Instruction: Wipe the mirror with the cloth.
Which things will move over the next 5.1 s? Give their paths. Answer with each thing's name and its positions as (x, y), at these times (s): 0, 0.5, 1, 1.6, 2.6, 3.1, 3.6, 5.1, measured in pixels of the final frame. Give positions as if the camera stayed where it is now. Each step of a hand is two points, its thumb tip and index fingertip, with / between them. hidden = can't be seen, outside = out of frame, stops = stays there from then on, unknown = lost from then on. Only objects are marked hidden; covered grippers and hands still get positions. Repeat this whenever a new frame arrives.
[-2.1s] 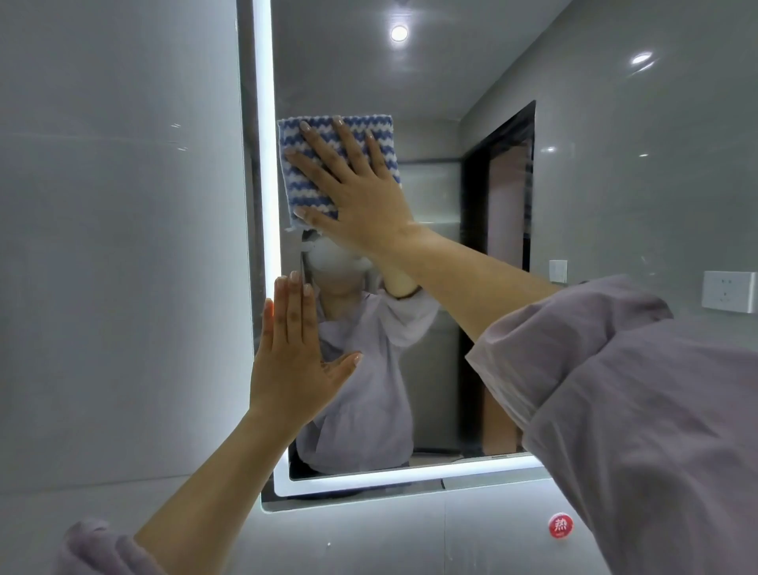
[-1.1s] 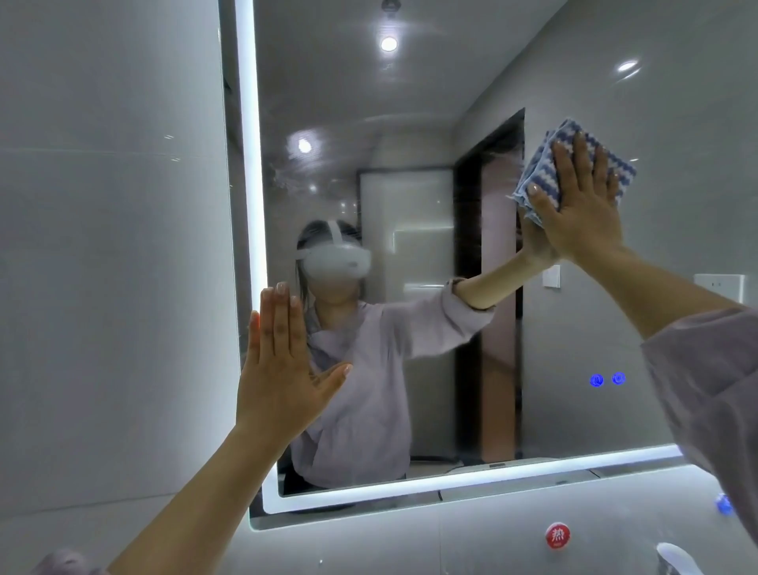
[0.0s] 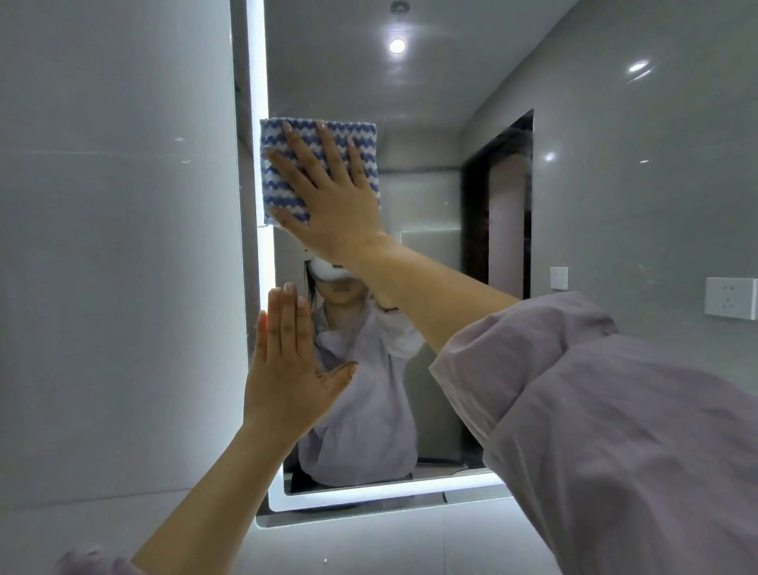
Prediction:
blue and white zigzag cloth: (320, 172) (437, 143) (593, 159) (473, 225) (566, 244) (567, 244) (579, 257) (582, 253)
left hand: (359, 360)/(298, 295) (354, 362)/(295, 296) (352, 362)/(296, 295) (354, 365)/(295, 297) (358, 367)/(298, 296) (359, 351)/(305, 292) (498, 340)/(463, 275) (526, 317)/(493, 269)
right hand: (276, 211)/(279, 151) (392, 174)/(405, 115) (549, 165)/(585, 124) (421, 240)/(449, 192) (526, 257)/(547, 216) (527, 264)/(548, 217) (538, 292)/(542, 232) (560, 280)/(550, 237)

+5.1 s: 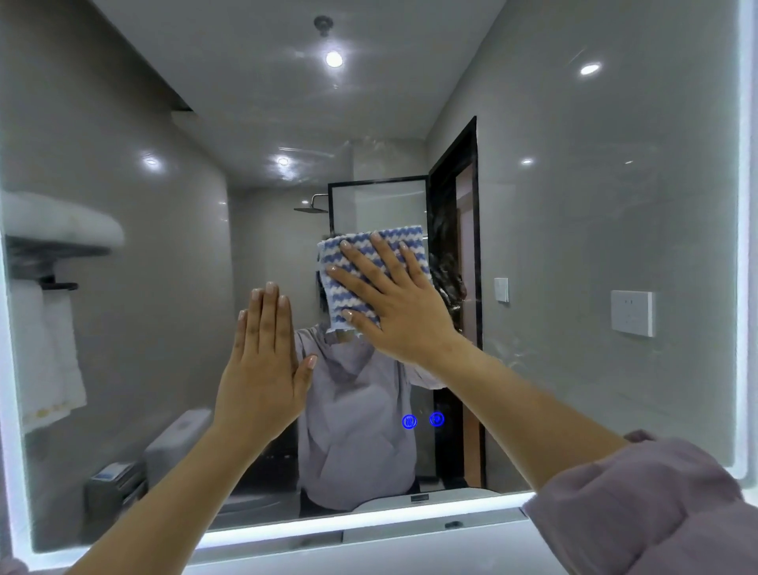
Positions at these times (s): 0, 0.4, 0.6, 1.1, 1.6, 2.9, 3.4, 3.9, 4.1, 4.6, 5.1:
blue and white zigzag cloth: (375, 277) (506, 211) (547, 198) (491, 182) (285, 184) (520, 165) (471, 168) (332, 162) (277, 181) (407, 170) (533, 183)
right hand: (350, 308)/(339, 261) (468, 226)/(481, 180) (509, 209)/(532, 167) (442, 192)/(474, 145) (248, 211)/(239, 158) (483, 176)/(503, 134) (427, 166)/(460, 127) (286, 182)/(295, 127) (237, 211)/(231, 156) (368, 196)/(372, 145) (495, 194)/(518, 154)

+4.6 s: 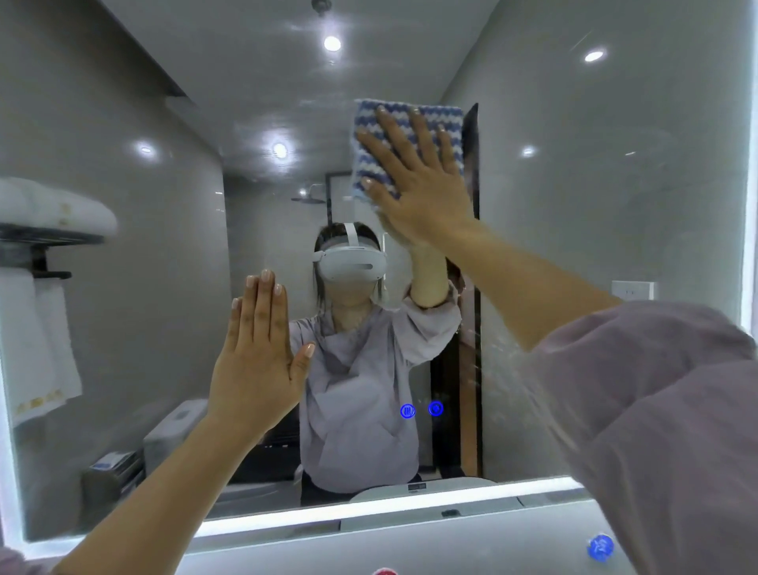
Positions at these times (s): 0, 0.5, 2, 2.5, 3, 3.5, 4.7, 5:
blue and white zigzag cloth: (407, 153) (538, 168) (364, 281) (472, 268) (485, 285) (383, 325) (541, 314) (466, 339)
right hand: (367, 180)/(371, 126) (498, 179)/(523, 137) (324, 312)/(330, 260) (433, 287)/(446, 243) (443, 292)/(469, 251) (338, 342)/(360, 290) (503, 318)/(529, 286) (427, 342)/(453, 302)

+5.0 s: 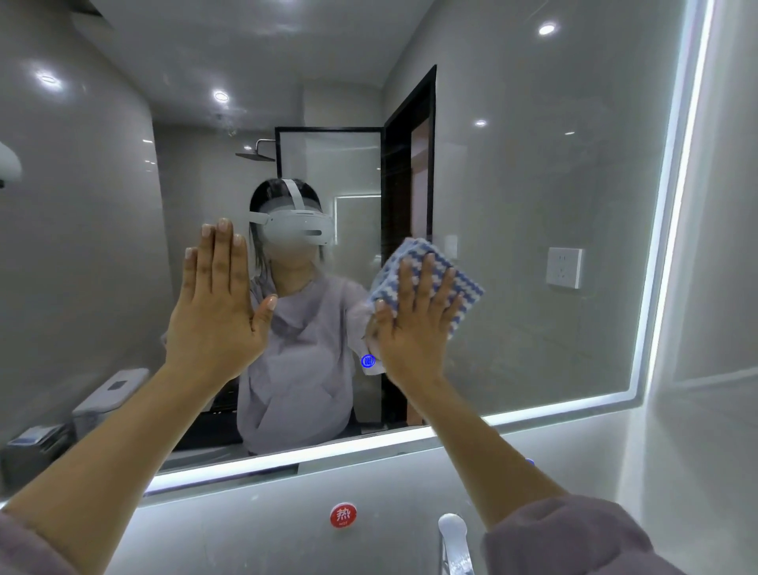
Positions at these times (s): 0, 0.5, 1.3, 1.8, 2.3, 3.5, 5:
blue and white zigzag cloth: (424, 293) (344, 305) (487, 286) (459, 359) (468, 357) (481, 279) (516, 375)
left hand: (273, 291)/(234, 231) (277, 293)/(234, 233) (273, 288)/(232, 232) (274, 289)/(234, 231) (275, 291)/(234, 233) (423, 310)/(382, 255) (429, 306)/(378, 256)
right hand: (388, 295)/(413, 259) (305, 323)/(316, 277) (452, 295)/(470, 264) (429, 378)/(443, 339) (434, 375)/(442, 334) (448, 302)/(452, 258) (494, 401)/(487, 366)

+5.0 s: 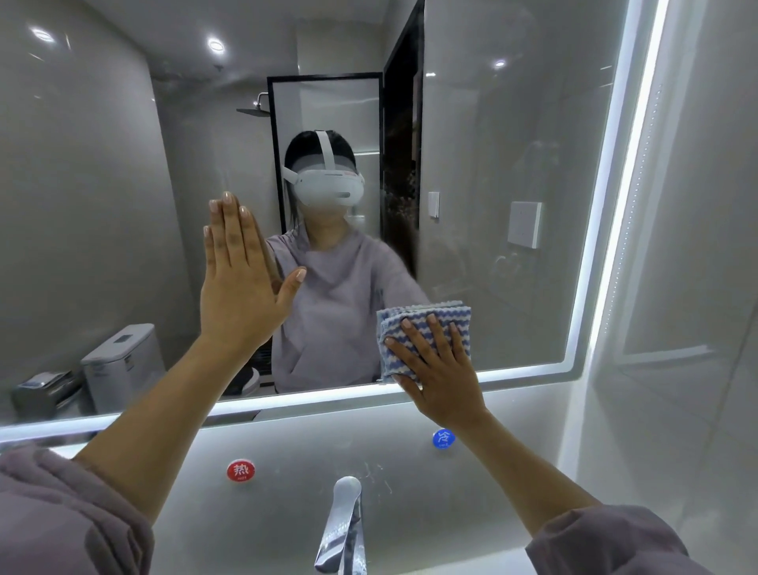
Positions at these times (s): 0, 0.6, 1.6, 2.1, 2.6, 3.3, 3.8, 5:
blue and white zigzag cloth: (424, 341) (559, 328) (401, 276) (391, 267) (553, 234) (506, 214) (405, 199) (456, 179)
right hand: (397, 367)/(393, 331) (525, 343)/(540, 314) (357, 301)/(365, 252) (360, 293)/(356, 250) (523, 240)/(544, 206) (467, 221)/(497, 184) (358, 220)/(377, 169) (421, 203)/(436, 156)

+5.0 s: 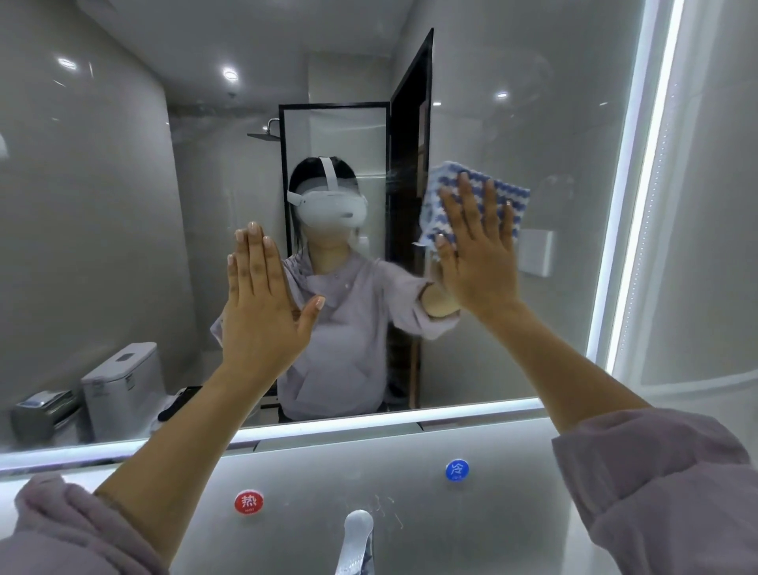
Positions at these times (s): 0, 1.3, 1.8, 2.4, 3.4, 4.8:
blue and white zigzag cloth: (474, 211) (367, 324) (371, 264) (373, 122) (374, 229) (454, 201)
right hand: (439, 233)/(454, 189) (331, 350)/(331, 307) (339, 287)/(339, 244) (333, 150)/(339, 99) (337, 253)/(338, 207) (424, 226)/(421, 185)

